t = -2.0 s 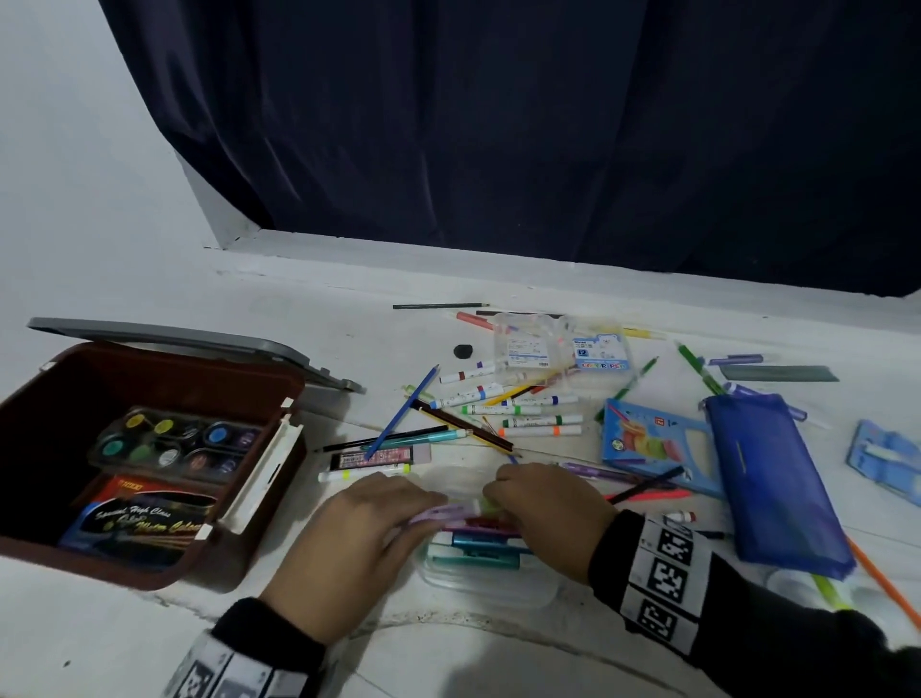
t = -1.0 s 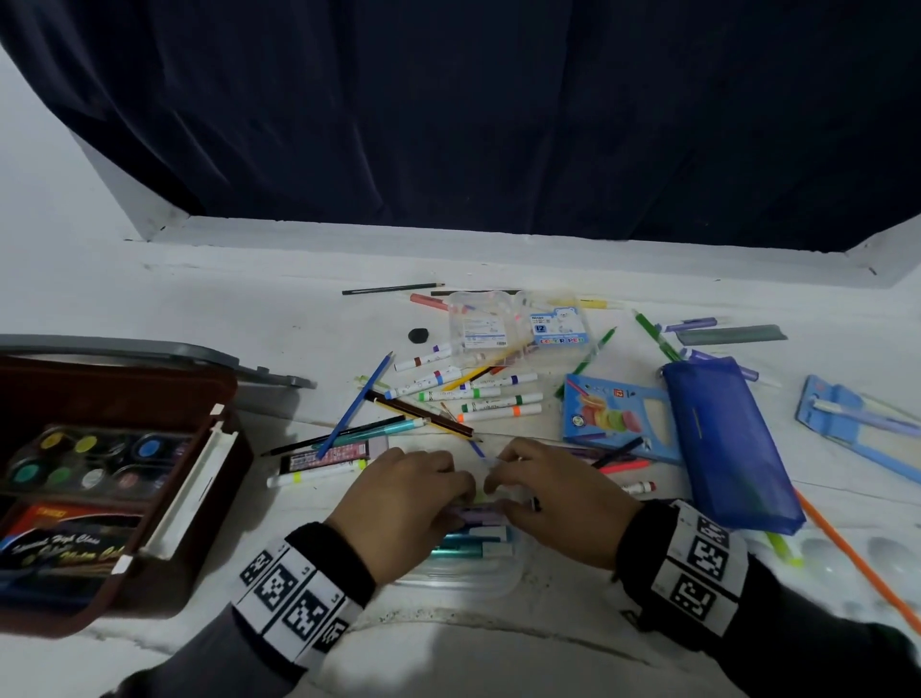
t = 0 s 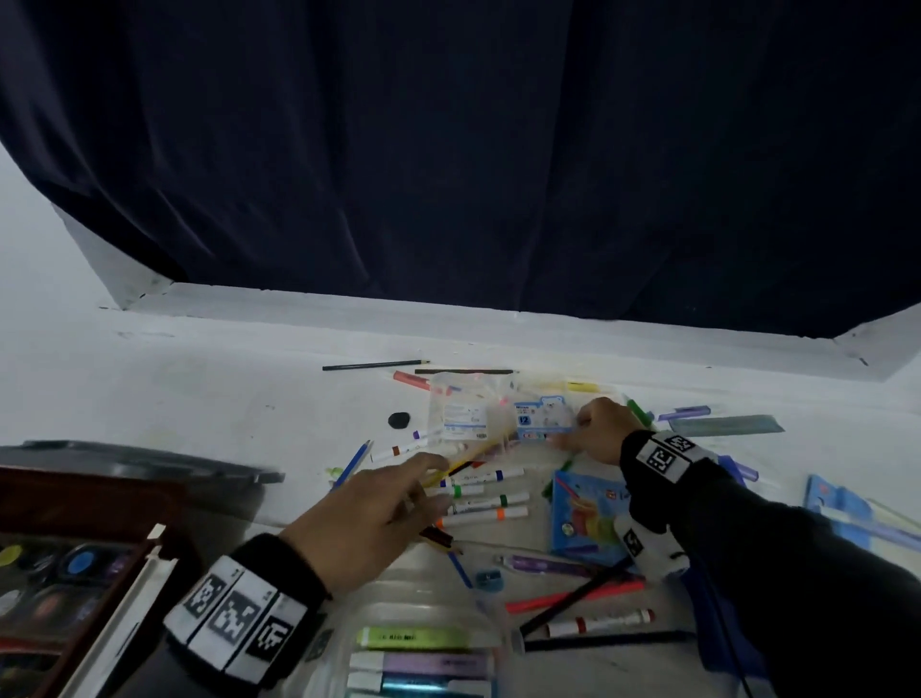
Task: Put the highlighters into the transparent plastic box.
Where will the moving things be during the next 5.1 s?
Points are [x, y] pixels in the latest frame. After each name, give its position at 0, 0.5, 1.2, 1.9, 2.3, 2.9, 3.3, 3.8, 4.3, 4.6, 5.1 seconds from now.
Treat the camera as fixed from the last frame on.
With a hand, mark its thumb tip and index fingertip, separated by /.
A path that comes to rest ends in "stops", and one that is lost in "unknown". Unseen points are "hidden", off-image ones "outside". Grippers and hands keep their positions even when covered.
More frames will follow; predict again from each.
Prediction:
clear hinged marker case: [504, 412] [505, 389] [521, 442] outside outside outside outside outside stops
neon yellow-green highlighter: [813, 691] [813, 691] [813, 691] [813, 691] [813, 691] [813, 691] [813, 691] [813, 691] [867, 668] [855, 666] [867, 680]
left hand: [451, 497]/[458, 475] [489, 419]/[488, 391] [476, 424]/[527, 405] outside outside outside outside outside [866, 664]/[868, 616] [841, 642]/[838, 632] [879, 652]/[844, 637]
right hand: [548, 441]/[580, 444] [530, 378]/[552, 368] [603, 493]/[535, 462] outside outside outside outside outside outside outside outside

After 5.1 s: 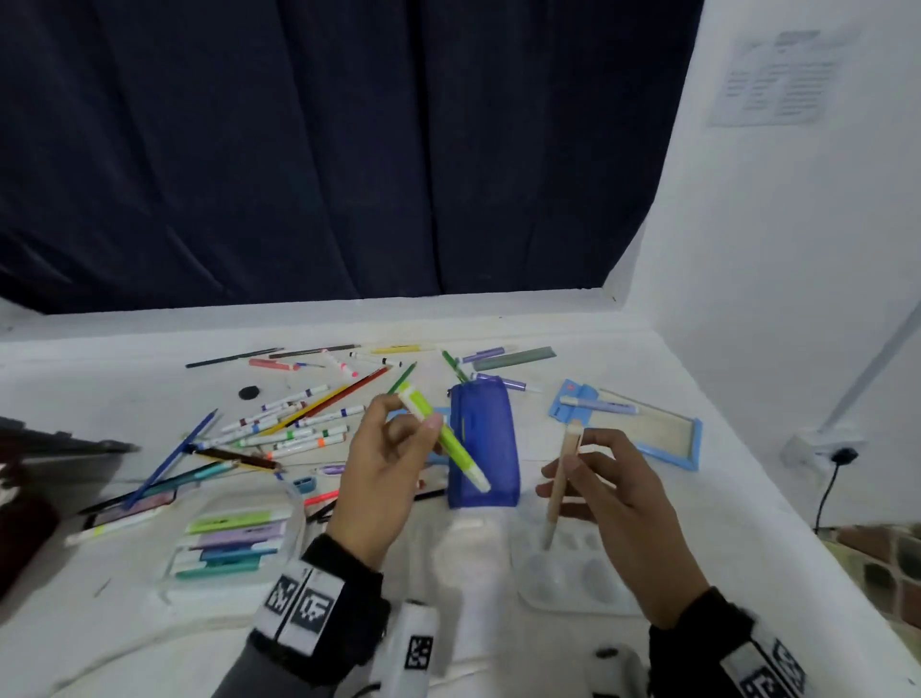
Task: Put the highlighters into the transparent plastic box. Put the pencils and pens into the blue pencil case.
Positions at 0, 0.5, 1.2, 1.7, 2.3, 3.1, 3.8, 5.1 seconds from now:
peach highlighter: [561, 485] [369, 557] [244, 511] [170, 529] [200, 551] hidden hidden [209, 559]
neon yellow-green highlighter: [445, 439] [157, 637] [55, 557] [0, 520] [83, 573] [238, 557] hidden [218, 563]
blue mesh pencil case: [484, 443] [484, 443] [484, 443] [484, 443] [484, 443] [484, 443] [484, 443] [467, 462]
left hand: [435, 415]/[424, 414] [152, 617]/[114, 612] [50, 558]/[41, 523] [4, 541]/[43, 546] [103, 583]/[114, 565] [234, 563]/[250, 536] [290, 496]/[296, 463] [431, 512]/[451, 500]
right hand: [575, 458]/[570, 451] [382, 537]/[394, 483] [259, 471]/[269, 442] [200, 533]/[177, 514] [197, 539]/[210, 540] [266, 514]/[275, 481] [448, 473]/[444, 447] [516, 485]/[494, 454]

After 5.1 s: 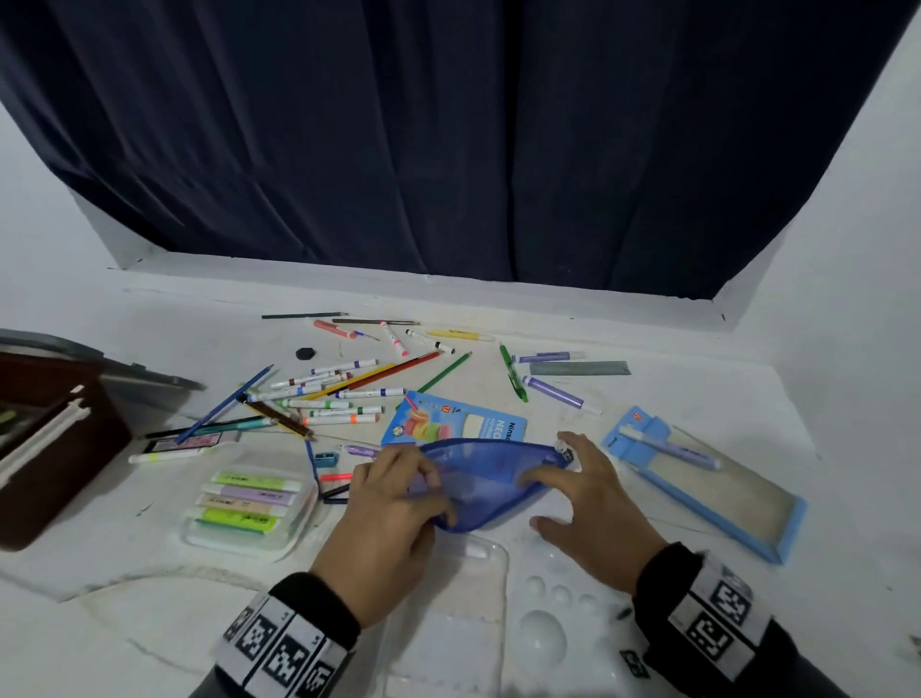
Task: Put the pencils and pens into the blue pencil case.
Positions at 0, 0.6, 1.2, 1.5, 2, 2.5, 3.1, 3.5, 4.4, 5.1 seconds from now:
blue mesh pencil case: [486, 482] [482, 483] [499, 420] [498, 400] [489, 392] [461, 407] [423, 422] [385, 406] [317, 366] [282, 389]
grey metal ruler: [580, 368] [580, 368] [580, 368] [572, 368] [560, 381] [522, 364] [431, 427] [402, 407] [341, 365] hidden
green pen: [512, 371] [512, 371] [512, 371] [512, 371] [512, 371] [512, 371] [512, 371] [512, 371] [458, 357] [259, 396]
left hand: [428, 531]/[449, 526] [421, 487]/[441, 458] [449, 423]/[465, 383] [450, 404]/[469, 366] [443, 397]/[459, 362] [428, 414]/[435, 376] [372, 442]/[391, 397] [354, 418]/[368, 376] [263, 380]/[282, 352] [229, 429]/[242, 376]
right hand: [534, 522]/[517, 481] [559, 500]/[535, 471] [605, 379]/[599, 388] [603, 373]/[603, 371] [601, 379]/[594, 385] [575, 362]/[552, 354] [505, 418]/[468, 410] [416, 375]/[401, 369] [477, 366]/[460, 367] [289, 382]/[254, 380]

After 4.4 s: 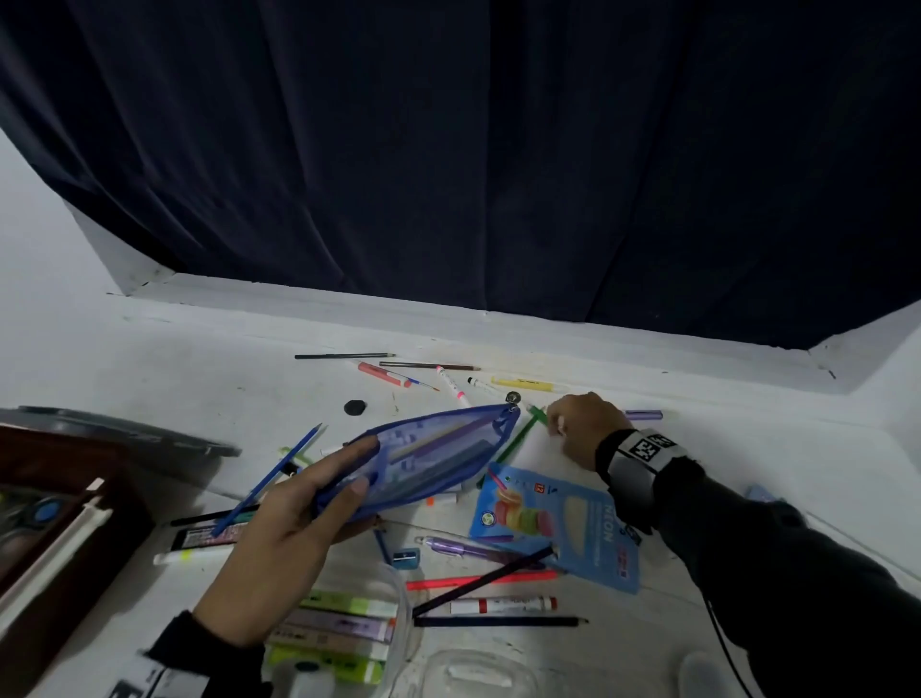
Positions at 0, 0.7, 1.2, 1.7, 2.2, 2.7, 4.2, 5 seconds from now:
blue mesh pencil case: [420, 461] [392, 509] [297, 502] [303, 529] [318, 526] [318, 534] [281, 527] [257, 498]
green pen: [541, 417] [356, 505] [320, 498] [316, 528] [319, 533] [313, 554] [312, 523] [267, 515]
purple pen: [463, 548] [463, 548] [463, 548] [433, 547] [424, 448] [299, 547] [284, 545] [246, 512]
small blue sharpener: [406, 558] [406, 558] [406, 558] [406, 558] [406, 558] hidden [341, 492] [270, 490]
left hand: [359, 486]/[379, 444] [335, 576]/[344, 492] [226, 552]/[244, 493] [217, 585]/[243, 521] [249, 581]/[265, 515] [243, 577]/[268, 506] [211, 568]/[235, 509] [191, 541]/[216, 488]
right hand: [575, 434]/[553, 434] [404, 497]/[358, 497] [451, 478]/[437, 480] [457, 535]/[450, 531] [433, 435]/[436, 426] [336, 535]/[303, 521] [353, 490]/[324, 485] [361, 402]/[344, 393]

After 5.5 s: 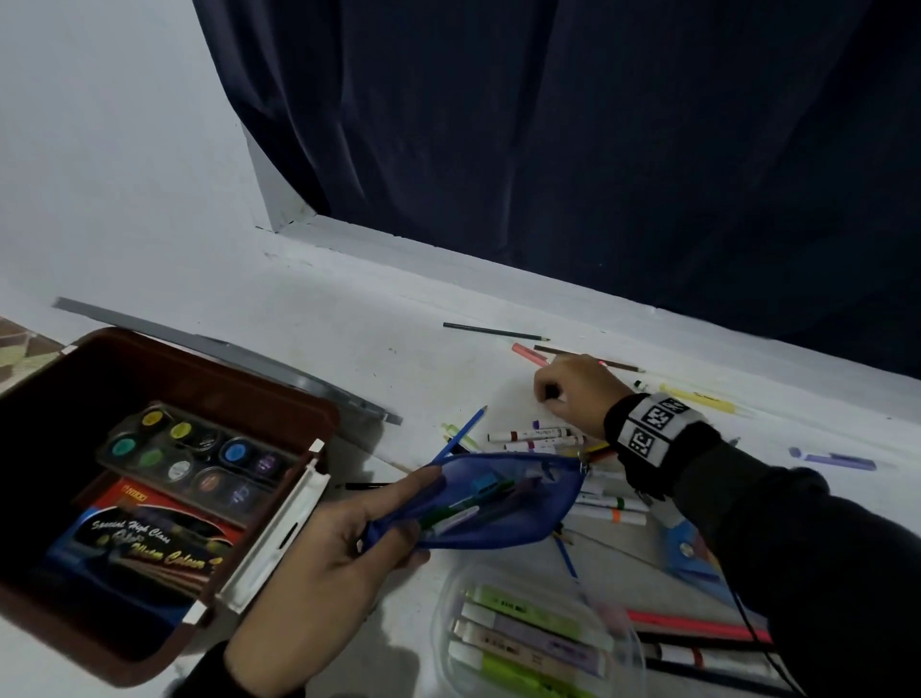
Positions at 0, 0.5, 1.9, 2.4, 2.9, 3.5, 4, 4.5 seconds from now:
blue mesh pencil case: [482, 502] [501, 533] [413, 683] [453, 651] [431, 671] outside [414, 673] [422, 659]
green pen: [460, 507] [480, 534] outside [425, 678] hidden hidden hidden hidden
purple pen: [472, 511] [493, 543] [422, 696] [465, 668] outside outside outside hidden
small blue sharpener: [485, 484] hidden [450, 677] [490, 657] [477, 671] [420, 681] [446, 663] [439, 663]
round black eraser: [551, 390] [545, 501] outside [498, 680] [485, 697] outside outside outside
yellow and black striped pencil: hidden hidden [506, 490] [495, 518] [439, 689] outside [426, 676] [413, 684]
teal pen: hidden hidden [464, 536] [464, 536] [464, 536] [464, 493] [488, 437] [450, 647]
left hand: [415, 527]/[445, 478] [432, 553]/[466, 498] outside/[348, 656] [362, 697]/[402, 617] outside/[382, 636] outside/[298, 663] outside/[341, 635] outside/[380, 618]
right hand: [550, 397]/[541, 402] [560, 507]/[535, 489] [540, 524]/[572, 523] [572, 522]/[557, 520] [510, 609]/[511, 568] [499, 509]/[508, 497] [549, 466]/[535, 469] [526, 638]/[506, 621]

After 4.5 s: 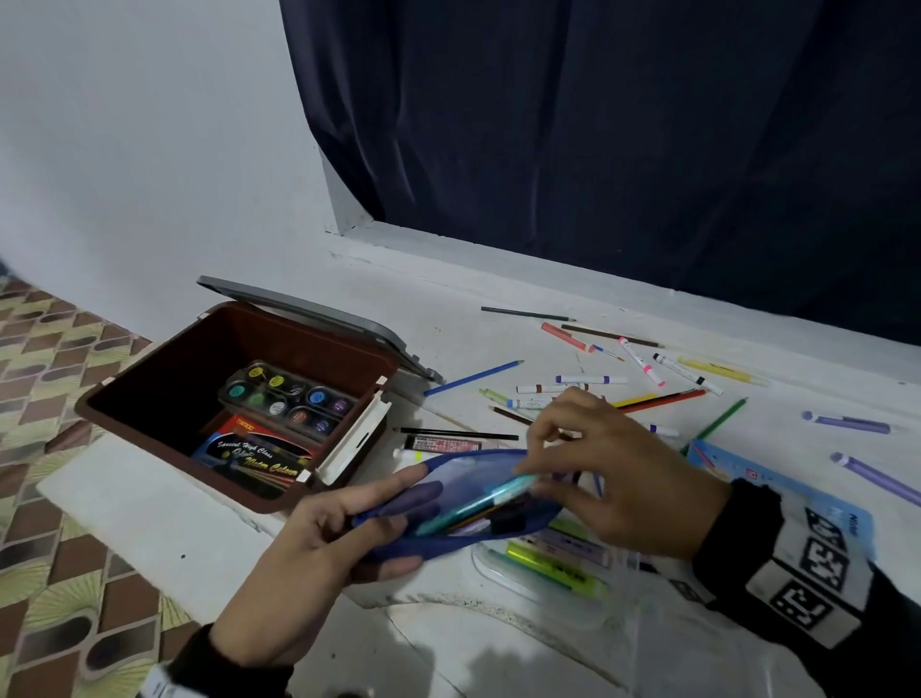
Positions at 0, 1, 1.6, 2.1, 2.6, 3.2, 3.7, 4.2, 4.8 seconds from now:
blue mesh pencil case: [458, 504] [431, 519] [475, 498] [546, 508] [663, 588] [728, 645] [646, 604] [472, 624] [446, 620]
small blue sharpener: [470, 500] [460, 500] [504, 487] [579, 502] [662, 559] [791, 648] [703, 605] hidden hidden
round black eraser: [478, 535] [468, 539] [508, 525] [584, 542] hidden hidden hidden hidden hidden
yellow and black striped pencil: [451, 519] [433, 526] [484, 505] [557, 519] hidden hidden hidden hidden hidden
teal pen: [478, 504] [440, 540] [483, 520] [553, 532] [691, 613] [746, 672] [667, 636] hidden hidden
flat black and pink lead case: [443, 445] [449, 443] [536, 437] [651, 431] [680, 612] [715, 660] [637, 625] hidden hidden
left hand: [405, 525]/[429, 476] [361, 534]/[386, 491] [403, 505]/[433, 467] [475, 510]/[505, 465] [608, 598]/[633, 533] [664, 676]/[688, 583] [565, 607]/[601, 548] [399, 564]/[423, 571] [564, 648]/[555, 625]
right hand: [530, 486]/[518, 482] [486, 461]/[492, 458] [565, 447]/[539, 429] [691, 445]/[667, 423] [774, 624]/[718, 583] [859, 662]/[817, 638] [770, 664]/[750, 565] [582, 660]/[616, 634] [560, 652]/[570, 607]

